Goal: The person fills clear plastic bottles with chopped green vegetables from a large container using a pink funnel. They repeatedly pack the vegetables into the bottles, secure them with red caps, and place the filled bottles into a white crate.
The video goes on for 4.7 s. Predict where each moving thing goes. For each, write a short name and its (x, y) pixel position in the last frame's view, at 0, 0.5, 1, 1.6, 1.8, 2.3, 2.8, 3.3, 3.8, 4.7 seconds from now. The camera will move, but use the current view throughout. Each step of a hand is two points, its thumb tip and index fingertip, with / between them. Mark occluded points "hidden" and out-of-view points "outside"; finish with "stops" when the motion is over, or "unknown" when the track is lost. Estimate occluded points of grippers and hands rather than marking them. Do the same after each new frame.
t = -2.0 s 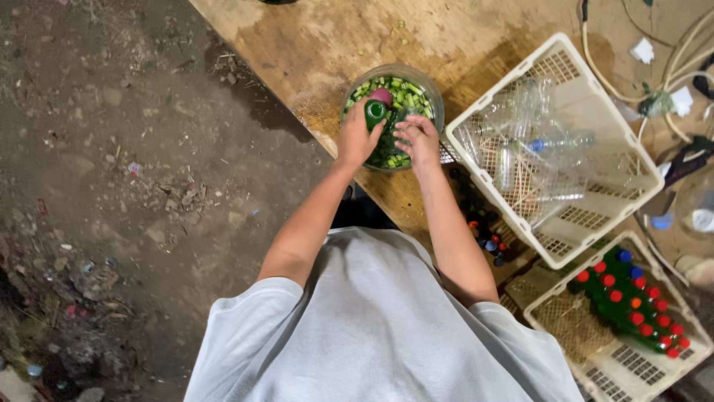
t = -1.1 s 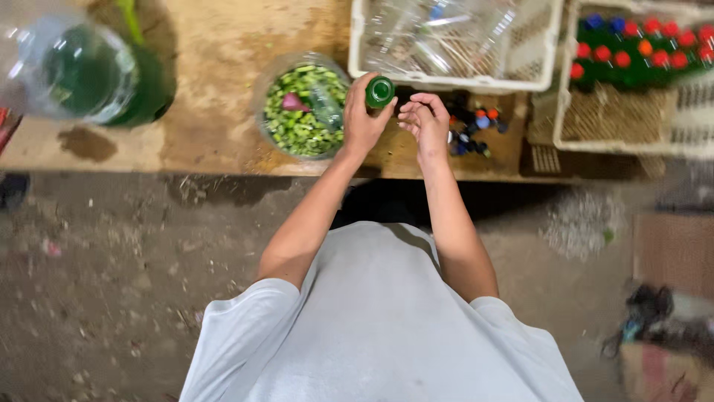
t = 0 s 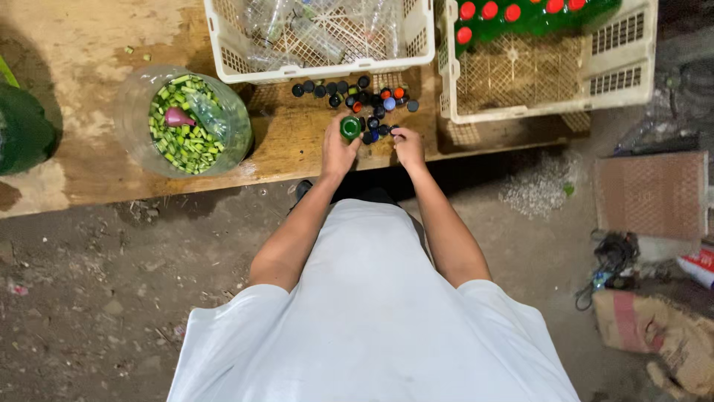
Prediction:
small bottle of green liquid: (350, 130) (366, 119) (367, 116) (367, 112) (360, 113) (355, 125) (359, 121) (359, 125) (358, 128) (366, 124)
red bottle cap: (386, 95) (386, 95) (386, 95) (373, 87) (361, 100) (354, 114) (361, 109) (361, 115) (361, 118) (369, 117)
left hand: (360, 136)/(347, 114) (376, 124)/(363, 100) (376, 121)/(364, 97) (372, 116)/(360, 93) (370, 122)/(356, 94) (368, 126)/(353, 99) (372, 125)/(359, 96) (373, 135)/(354, 99) (371, 128)/(355, 104) (372, 121)/(362, 105)
right hand: (395, 134)/(390, 129) (393, 126)/(389, 103) (389, 124)/(392, 111) (377, 89)/(379, 82) (362, 107)/(367, 97) (360, 121)/(347, 102) (350, 111)/(370, 103) (354, 126)/(362, 106) (349, 120)/(365, 114) (358, 112)/(375, 124)

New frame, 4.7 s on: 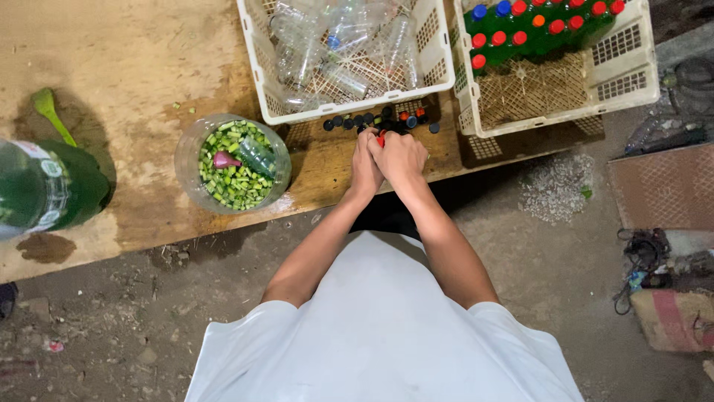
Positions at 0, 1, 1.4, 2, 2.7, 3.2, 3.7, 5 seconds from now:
small bottle of green liquid: (378, 146) (473, 133) (491, 122) (484, 103) (483, 82) (482, 88) (494, 73) (506, 53)
red bottle cap: (380, 140) (488, 125) (507, 110) (498, 91) (490, 71) (487, 78) (499, 64) (508, 42)
left hand: (384, 143)/(373, 129) (519, 130)/(509, 114) (535, 112)/(534, 96) (518, 79)/(525, 66) (511, 65)/(509, 43) (513, 69)/(504, 55) (513, 61)/(506, 43) (367, 111)/(362, 97)
right hand: (370, 136)/(387, 145) (514, 142)/(516, 133) (515, 120)/(533, 94) (506, 85)/(519, 68) (502, 71)/(506, 48) (503, 81)/(506, 63) (518, 59)/(522, 45) (372, 100)/(369, 99)

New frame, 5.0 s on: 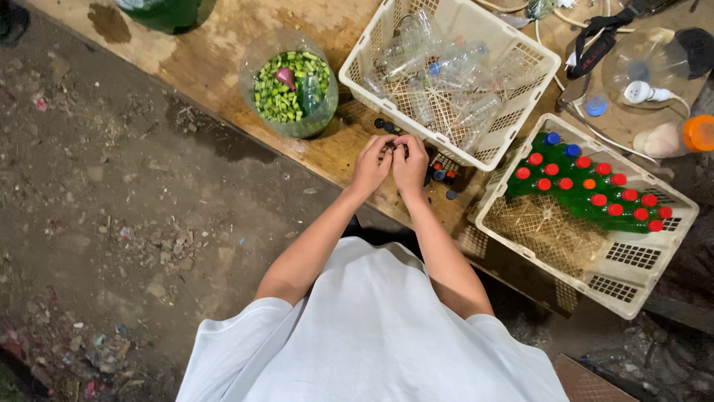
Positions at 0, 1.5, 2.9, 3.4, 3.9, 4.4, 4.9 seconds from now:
small clear plastic bottle: (421, 104) (413, 89) (349, 77) (276, 93) (260, 90) (258, 96) (254, 104)
left hand: (390, 149)/(395, 137) (420, 77)/(404, 74) (361, 82)/(344, 62) (286, 96)/(267, 77) (271, 94)/(250, 78) (267, 98)/(247, 84) (263, 103)/(242, 91)
right hand: (401, 145)/(399, 142) (414, 97)/(424, 80) (355, 88)/(360, 65) (286, 111)/(284, 82) (285, 106)/(285, 94) (280, 88)/(277, 83) (288, 112)/(280, 91)

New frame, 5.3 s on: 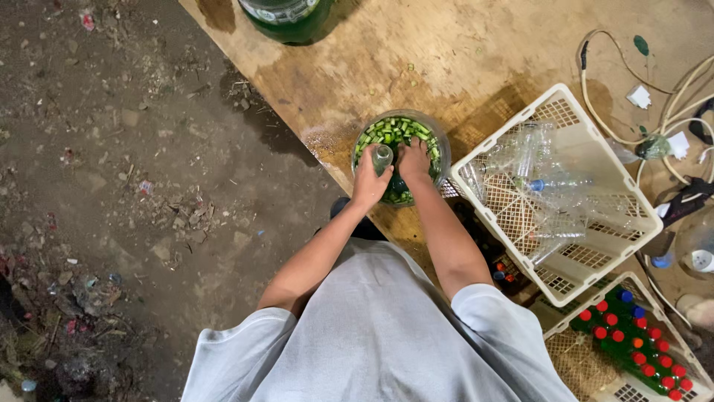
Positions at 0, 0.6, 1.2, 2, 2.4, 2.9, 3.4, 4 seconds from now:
pink funnel: (403, 144) (407, 152) (405, 170) (407, 138) (391, 141) (391, 154) stops
right hand: (401, 151)/(399, 148) (420, 141)/(412, 140) (408, 147)/(405, 152) (415, 139)/(416, 132) (400, 155)/(401, 146) (401, 191)/(399, 174) (400, 193)/(393, 168) (402, 183)/(413, 159)

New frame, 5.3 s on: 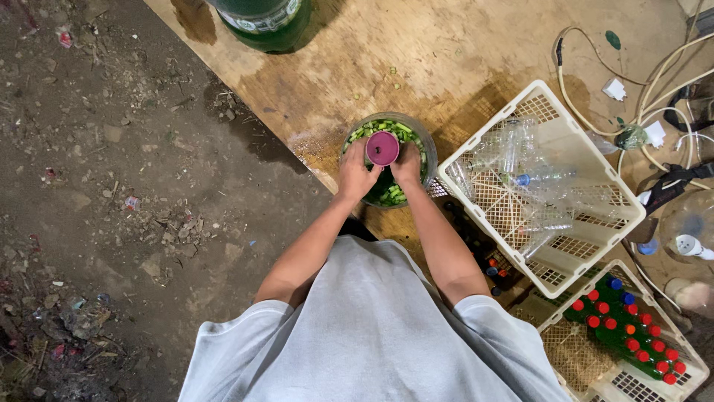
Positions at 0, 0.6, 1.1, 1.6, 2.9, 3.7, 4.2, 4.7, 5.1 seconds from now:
clear plastic scoop cup: hidden hidden hidden (399, 140) (401, 144) (407, 141) (422, 146) (417, 142) (415, 142)
left hand: (381, 160)/(368, 137) (381, 160)/(368, 139) (377, 164)/(363, 138) (382, 177)/(377, 138) (386, 166)/(370, 133) (388, 168)/(375, 134) (381, 162)/(371, 134) stops
right hand: (389, 151)/(400, 148) (384, 151)/(393, 141) (396, 156)/(401, 135) (400, 142)/(394, 132) (389, 153)/(408, 126) (396, 147)/(402, 128) (420, 143)/(420, 130) (413, 142)/(412, 132) (415, 141)/(414, 133)

